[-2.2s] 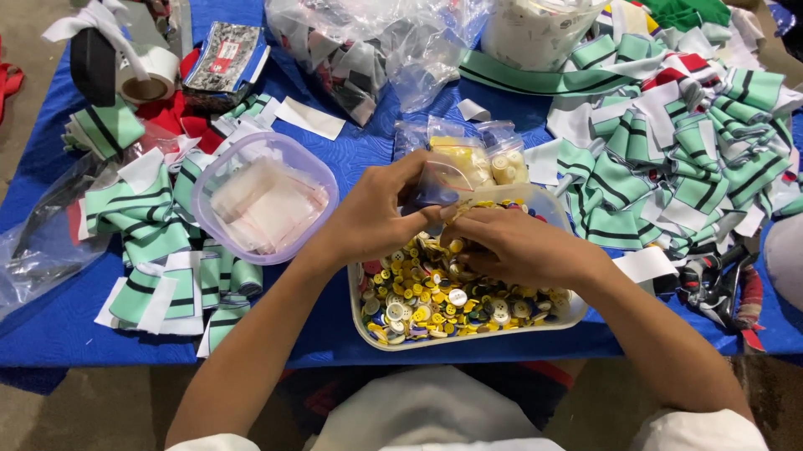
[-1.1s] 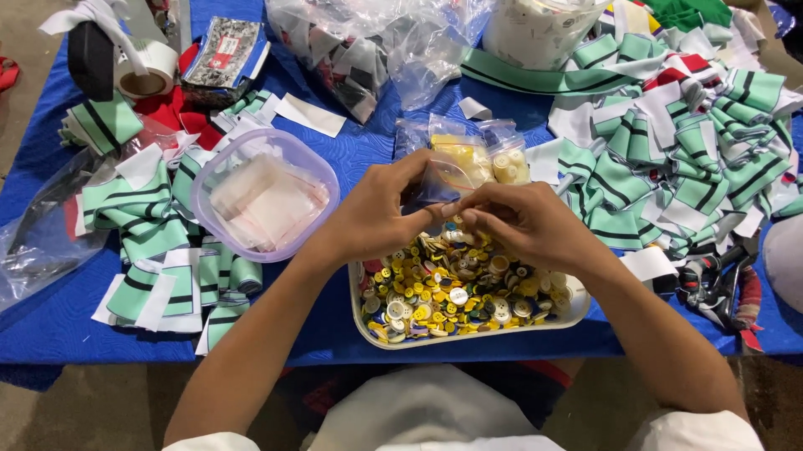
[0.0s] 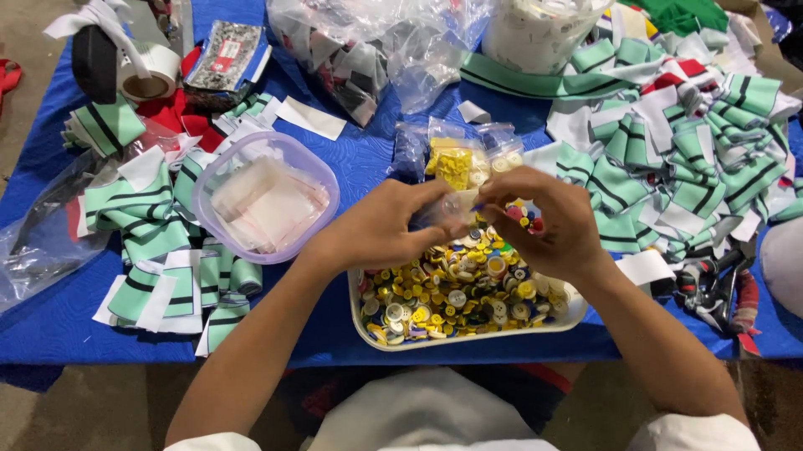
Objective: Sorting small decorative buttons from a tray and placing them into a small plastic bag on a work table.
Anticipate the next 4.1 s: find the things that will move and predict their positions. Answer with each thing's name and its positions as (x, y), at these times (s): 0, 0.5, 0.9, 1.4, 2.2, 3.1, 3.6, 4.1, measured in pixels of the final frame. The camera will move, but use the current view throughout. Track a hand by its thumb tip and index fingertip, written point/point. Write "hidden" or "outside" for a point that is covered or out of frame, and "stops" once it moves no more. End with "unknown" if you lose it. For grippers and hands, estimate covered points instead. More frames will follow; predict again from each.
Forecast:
small clear zip bag of blue buttons: (448, 212) (443, 190) (447, 194) (445, 196) (447, 217) stops
left hand: (460, 233)/(461, 217) (455, 222)/(463, 167) (459, 230)/(464, 171) (458, 233)/(461, 178) (451, 240)/(466, 209) (454, 238)/(457, 219) (453, 243)/(458, 221) (458, 249)/(464, 215)
right hand: (489, 209)/(482, 197) (486, 217)/(477, 215) (467, 246)/(443, 239) (465, 250)/(455, 249) (483, 210)/(471, 205) (482, 224)/(474, 207) stops

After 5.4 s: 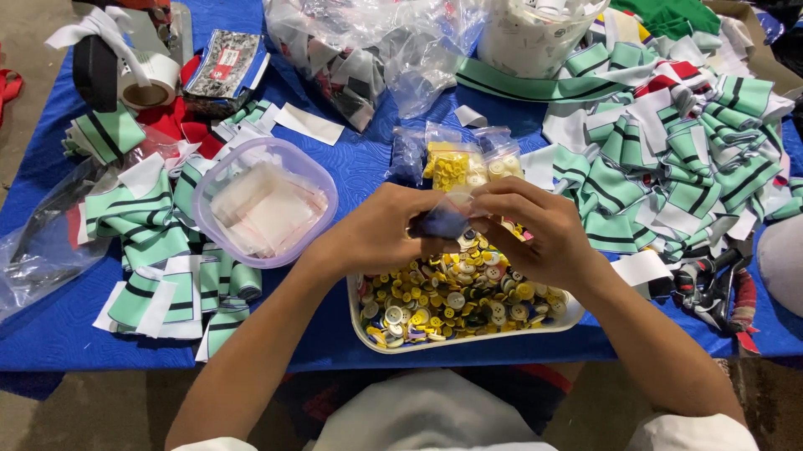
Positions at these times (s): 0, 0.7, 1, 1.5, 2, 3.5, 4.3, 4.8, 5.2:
small clear zip bag of blue buttons: (445, 217) (443, 215) (442, 225) (436, 224) (440, 221) (425, 192) stops
left hand: (462, 248)/(454, 237) (453, 236)/(452, 231) (462, 250)/(458, 235) (463, 242)/(438, 242) (466, 239)/(449, 238) (460, 216)/(449, 192) (459, 218)/(451, 189) (460, 214)/(456, 188) (463, 213)/(460, 184)
right hand: (482, 221)/(466, 210) (478, 225)/(462, 214) (468, 234)/(456, 223) (468, 228)/(448, 220) (475, 223)/(450, 217) (424, 311)/(423, 302) (441, 297)/(429, 291) (462, 263)/(444, 254) (460, 258)/(457, 251)

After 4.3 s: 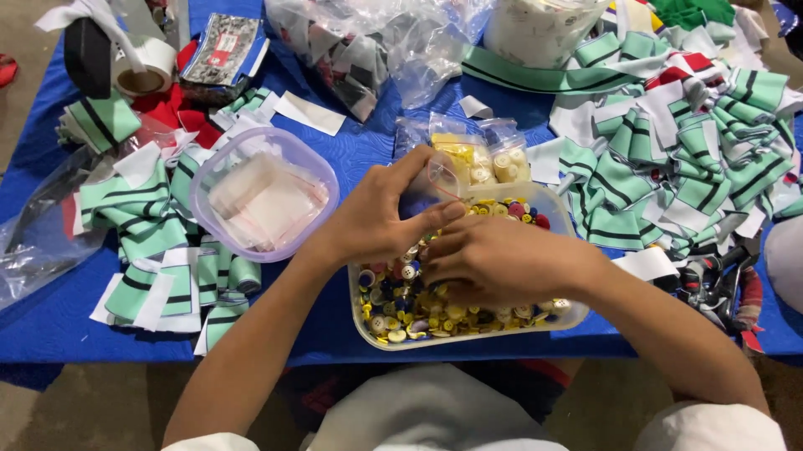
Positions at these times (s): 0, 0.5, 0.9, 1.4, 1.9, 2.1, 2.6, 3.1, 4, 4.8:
small clear zip bag of blue buttons: (430, 184) (430, 186) (431, 188) (434, 190) (439, 195) (441, 198) (450, 212) (436, 188) (439, 188) (448, 220)
left hand: (462, 213)/(454, 183) (463, 209)/(459, 182) (466, 208)/(463, 178) (466, 215)/(464, 181) (463, 219)/(460, 192) (466, 224)/(460, 195) (464, 242)/(450, 216) (465, 226)/(457, 180) (454, 219)/(461, 176) (460, 255)/(465, 222)
right hand: (443, 293)/(430, 287) (465, 258)/(446, 249) (462, 254)/(460, 246) (461, 240)/(463, 238) (478, 214)/(461, 215) (480, 209)/(460, 208) (483, 212)/(475, 204) (454, 256)/(439, 248) (505, 203)/(487, 197) (486, 209)/(477, 210)

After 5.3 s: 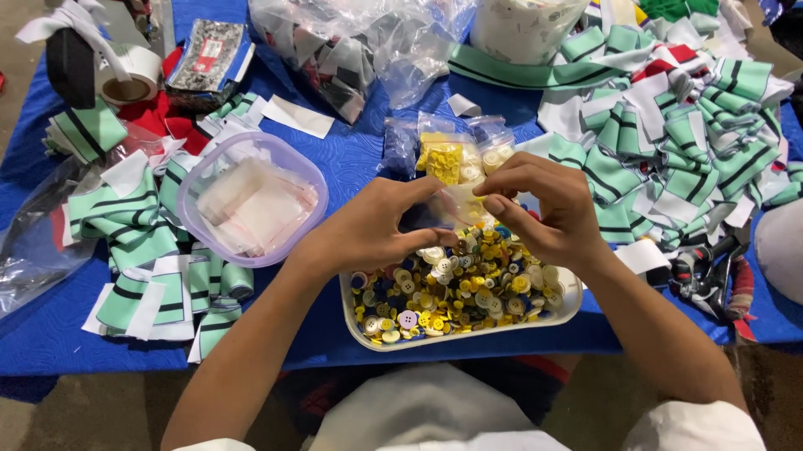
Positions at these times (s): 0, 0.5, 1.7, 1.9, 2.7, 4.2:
small clear zip bag of blue buttons: (439, 213) (433, 192) (433, 202) (430, 202) (445, 212) (425, 183)
left hand: (452, 237)/(459, 207) (455, 229)/(453, 180) (440, 228)/(457, 190) (448, 230)/(456, 190) (460, 234)/(452, 208) (448, 215)/(448, 165)
right hand: (487, 197)/(475, 193) (515, 274)/(485, 236) (506, 237)/(487, 249) (503, 239)/(483, 246) (490, 213)/(479, 201) (462, 244)/(456, 238)

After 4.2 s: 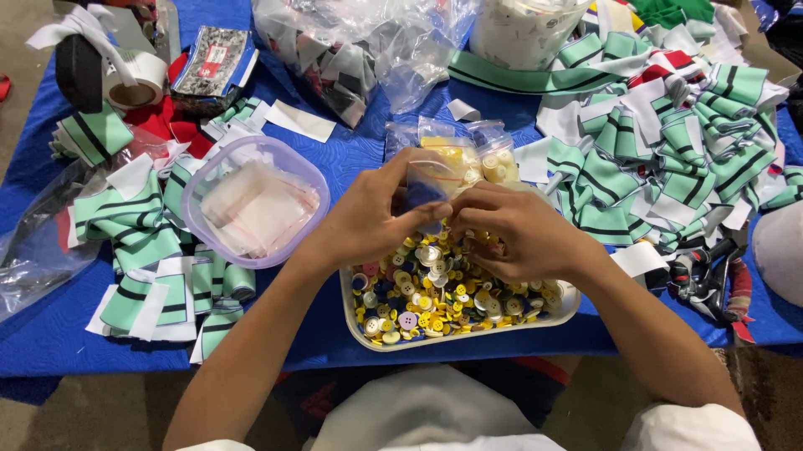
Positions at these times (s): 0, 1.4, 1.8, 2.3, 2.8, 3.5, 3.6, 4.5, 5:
small clear zip bag of blue buttons: (425, 185) (450, 199) (448, 210) (434, 179) (435, 187) (443, 207) (447, 218) (425, 187) (427, 196)
left hand: (448, 216)/(448, 167) (444, 226)/(455, 204) (441, 231)/(445, 215) (443, 208)/(446, 181) (452, 212)/(456, 169) (450, 229)/(457, 217) (449, 239)/(464, 217) (456, 210)/(452, 170) (453, 222)/(453, 184)
right hand: (461, 246)/(456, 239) (500, 187)/(488, 181) (496, 182)/(476, 180) (469, 218)/(462, 212) (450, 246)/(435, 242) (486, 195)/(480, 189) (482, 201)/(472, 197) (463, 249)/(448, 248) (459, 254)/(442, 251)

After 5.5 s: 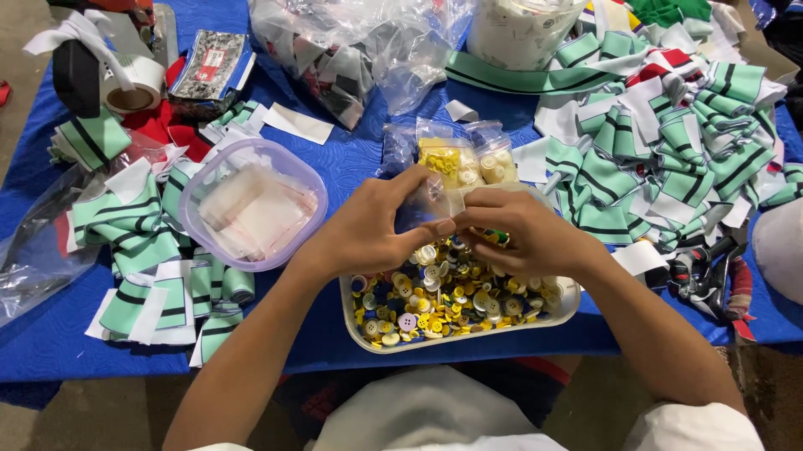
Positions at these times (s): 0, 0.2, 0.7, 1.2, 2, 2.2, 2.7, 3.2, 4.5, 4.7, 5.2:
small clear zip bag of blue buttons: (427, 204) (432, 208) (437, 218) (434, 197) (433, 207) (437, 202) (435, 205) (432, 211) (438, 205) (437, 199) (439, 190)
left hand: (450, 229)/(444, 197) (455, 233)/(446, 200) (453, 253)/(447, 208) (446, 227)/(450, 184) (446, 240)/(456, 197) (444, 222)/(449, 201) (444, 227)/(455, 194) (453, 232)/(463, 189) (453, 249)/(457, 189) (451, 236)/(454, 174) (440, 227)/(446, 173)
right hand: (466, 241)/(462, 239) (475, 226)/(459, 233) (484, 206)/(477, 186) (497, 256)/(479, 252) (499, 244)/(477, 244) (494, 257)/(475, 251) (494, 266)/(480, 264) (493, 271)/(478, 265) (514, 312)/(491, 278) (508, 289)/(480, 273) (503, 264)/(480, 265)

